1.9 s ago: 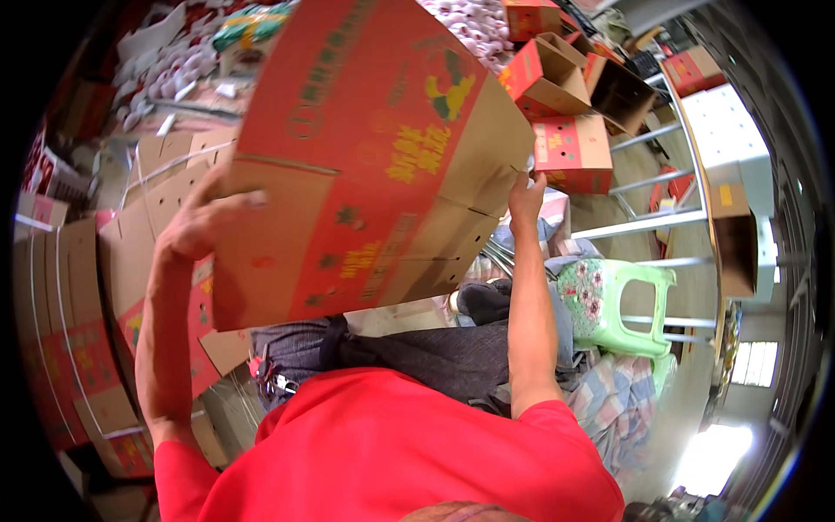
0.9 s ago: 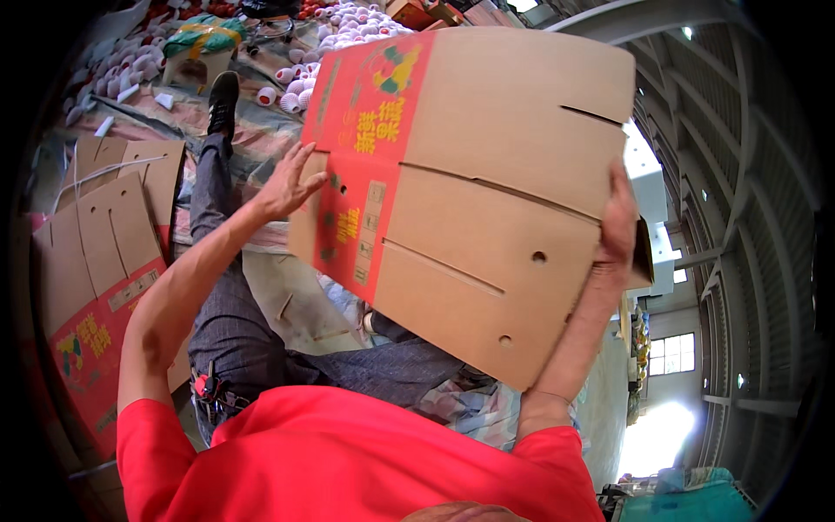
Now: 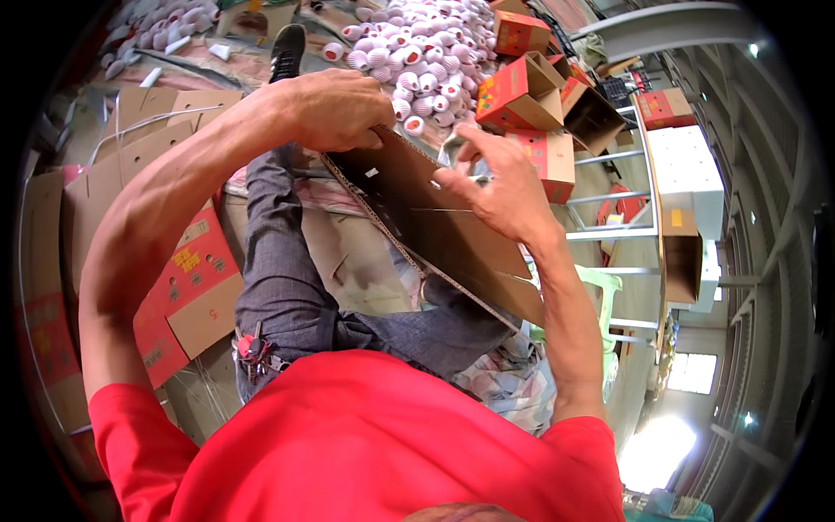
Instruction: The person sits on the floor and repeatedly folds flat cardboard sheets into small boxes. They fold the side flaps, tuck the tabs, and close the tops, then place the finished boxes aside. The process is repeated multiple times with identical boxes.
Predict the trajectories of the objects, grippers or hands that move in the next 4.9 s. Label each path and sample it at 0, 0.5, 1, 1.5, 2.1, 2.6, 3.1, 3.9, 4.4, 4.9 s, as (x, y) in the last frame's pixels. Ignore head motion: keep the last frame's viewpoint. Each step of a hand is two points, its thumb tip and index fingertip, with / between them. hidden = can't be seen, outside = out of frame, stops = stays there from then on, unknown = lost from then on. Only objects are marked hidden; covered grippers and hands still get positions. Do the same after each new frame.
red and brown cardboard fruit box: (437, 228) (436, 250) (463, 248) (480, 237) (465, 218) (458, 217) (435, 212) (424, 233) (425, 231) (431, 228)
left hand: (370, 142)/(372, 125) (402, 148)/(391, 139) (364, 203)/(370, 193) (412, 198)/(403, 176) (432, 215)/(438, 193) (468, 235)/(461, 202) (489, 247)/(464, 221) (416, 236)/(424, 222) (377, 188)/(360, 177) (389, 134)/(369, 136)
right hand: (444, 173)/(459, 132) (566, 323)/(601, 348) (527, 271)/(533, 263) (576, 281)/(588, 245) (567, 204)/(577, 175) (525, 201)/(521, 200) (435, 232)/(435, 206) (450, 228)/(449, 212) (433, 238)/(425, 213) (434, 235)/(426, 211)

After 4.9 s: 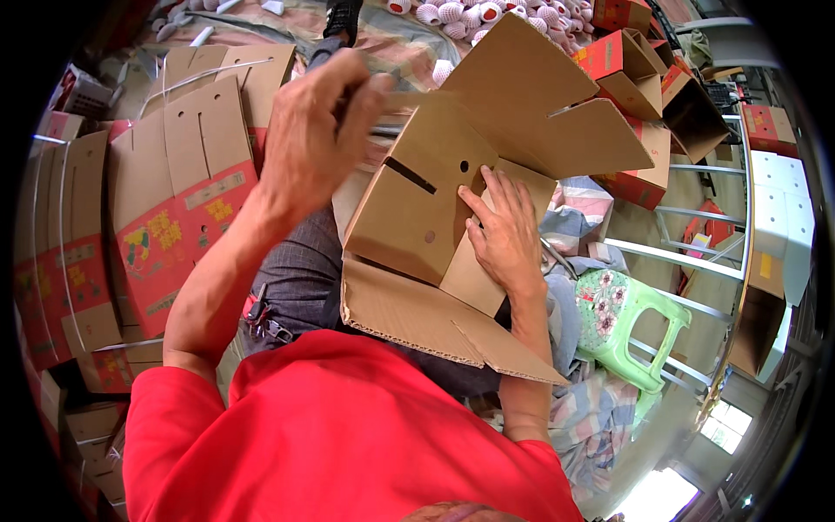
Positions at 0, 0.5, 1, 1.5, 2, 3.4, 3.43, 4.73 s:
red and brown cardboard fruit box: (457, 215) (457, 210) (443, 209) (439, 213) (459, 179) (452, 202) (452, 202) (421, 223)
left hand: (387, 89)/(362, 93) (414, 191)/(409, 115) (428, 221)/(449, 165) (356, 205)/(377, 162) (398, 197)/(457, 213) (383, 236)/(427, 213) (382, 236)/(426, 214) (360, 231)/(382, 205)
right hand: (474, 221)/(467, 190) (516, 195)/(551, 172) (470, 198)/(469, 181) (459, 203)/(446, 186) (451, 198)/(448, 176) (484, 199)/(484, 181) (485, 198)/(485, 181) (459, 283)/(459, 274)

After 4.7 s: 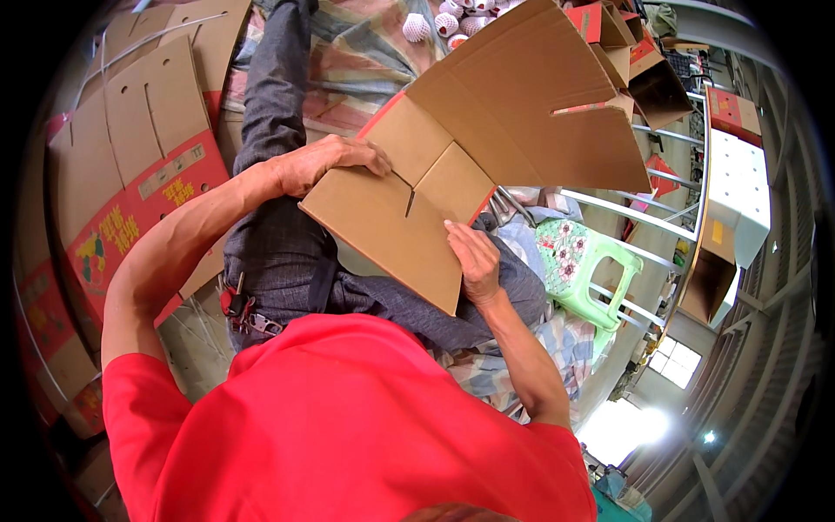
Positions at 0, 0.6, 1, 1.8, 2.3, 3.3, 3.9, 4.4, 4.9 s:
red and brown cardboard fruit box: (417, 189) (418, 198) (414, 207) (434, 209) (437, 209) (411, 165) (421, 165) (418, 173) (418, 159)
left hand: (359, 202)/(379, 172) (358, 214)/(379, 179) (364, 212)/(378, 189) (409, 245)/(397, 213) (425, 213)/(409, 189) (389, 148)/(375, 99) (487, 60)/(480, 86) (452, 180)/(467, 155) (444, 118)/(462, 98)
right hand: (452, 246)/(453, 237) (441, 259)/(444, 248) (437, 267)/(438, 259) (449, 258)/(453, 247) (477, 254)/(483, 231) (453, 186)/(465, 175) (439, 190)/(457, 175) (438, 196)/(453, 181) (435, 191)/(445, 179)

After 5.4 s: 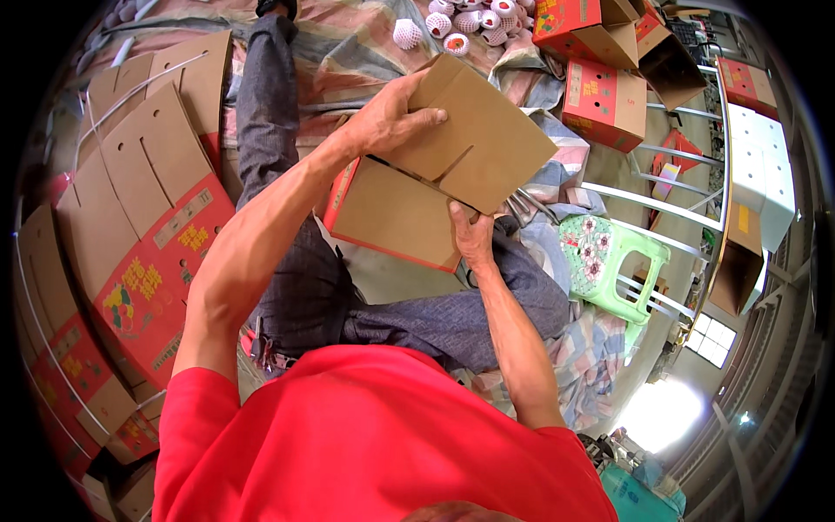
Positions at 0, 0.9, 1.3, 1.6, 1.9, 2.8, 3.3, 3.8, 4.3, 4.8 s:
red and brown cardboard fruit box: (424, 180) (412, 184) (405, 190) (405, 188) (404, 187) (407, 196) (407, 223) (405, 240) (409, 215) (411, 209)
left hand: (446, 114)/(456, 85) (418, 134)/(423, 115) (406, 139)/(411, 126) (398, 138)/(402, 128) (401, 139)/(403, 126) (409, 142)/(432, 112) (425, 168)/(435, 151) (424, 191)/(431, 177) (391, 233)/(421, 174) (400, 235)/(427, 173)
right hand: (453, 202)/(464, 187) (469, 204)/(469, 199) (466, 207)/(465, 197) (466, 210)/(472, 189) (472, 209)/(502, 187) (475, 180)/(474, 140) (473, 212)/(484, 171) (471, 238)/(488, 198) (414, 235)/(448, 191) (447, 196)/(467, 168)

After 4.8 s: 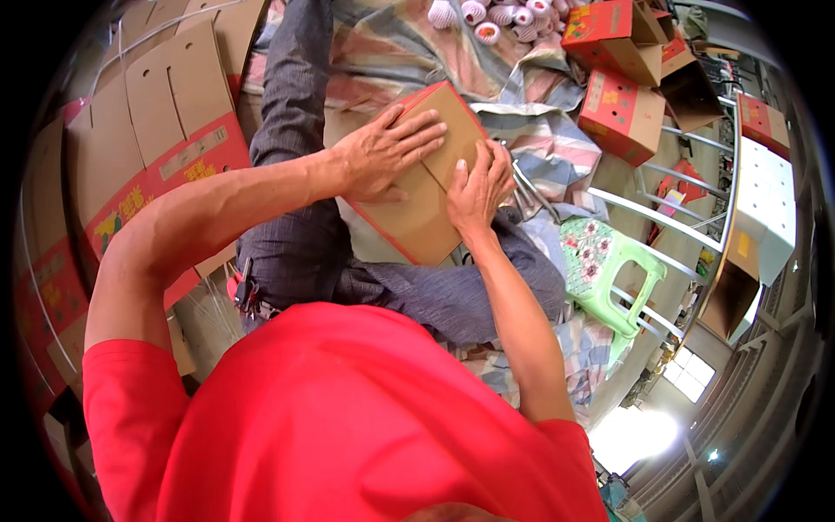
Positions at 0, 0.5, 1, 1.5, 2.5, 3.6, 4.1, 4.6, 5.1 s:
red and brown cardboard fruit box: (420, 172) (435, 168) (455, 181) (440, 129) (419, 150) (405, 87) (732, 54) hidden hidden
left hand: (405, 196)/(442, 137) (384, 129)/(363, 123) (399, 135)/(379, 139) (402, 174)/(394, 158) (379, 152)/(392, 126) (340, 158)/(352, 133) (680, 40)/(669, 12) (405, 64)/(424, 23) (151, 233)/(123, 247)
right hand: (458, 165)/(481, 142) (491, 172)/(517, 152) (533, 195)/(537, 188) (550, 192)/(534, 182) (472, 176)/(485, 165) (555, 144)/(543, 120) (652, 199)/(654, 196) (532, 147)/(543, 127) (464, 132)/(467, 114)

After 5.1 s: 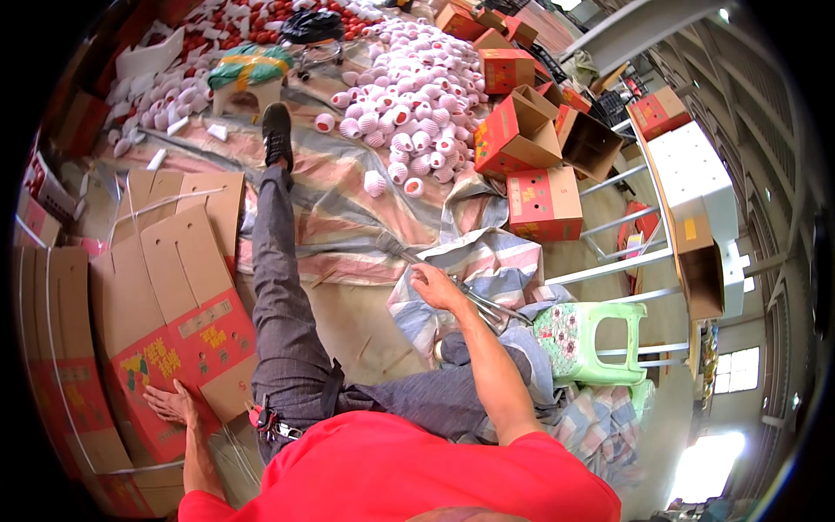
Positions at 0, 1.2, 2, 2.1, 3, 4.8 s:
flat red and brown cardboard sheet: (172, 320) (163, 333) (174, 309) (174, 309) (164, 295) (208, 105)
left hand: (171, 379)/(146, 384) (209, 394)/(210, 389) (224, 363)/(226, 365) (230, 355)/(233, 358) (198, 337)/(202, 339) (140, 210)/(140, 192)

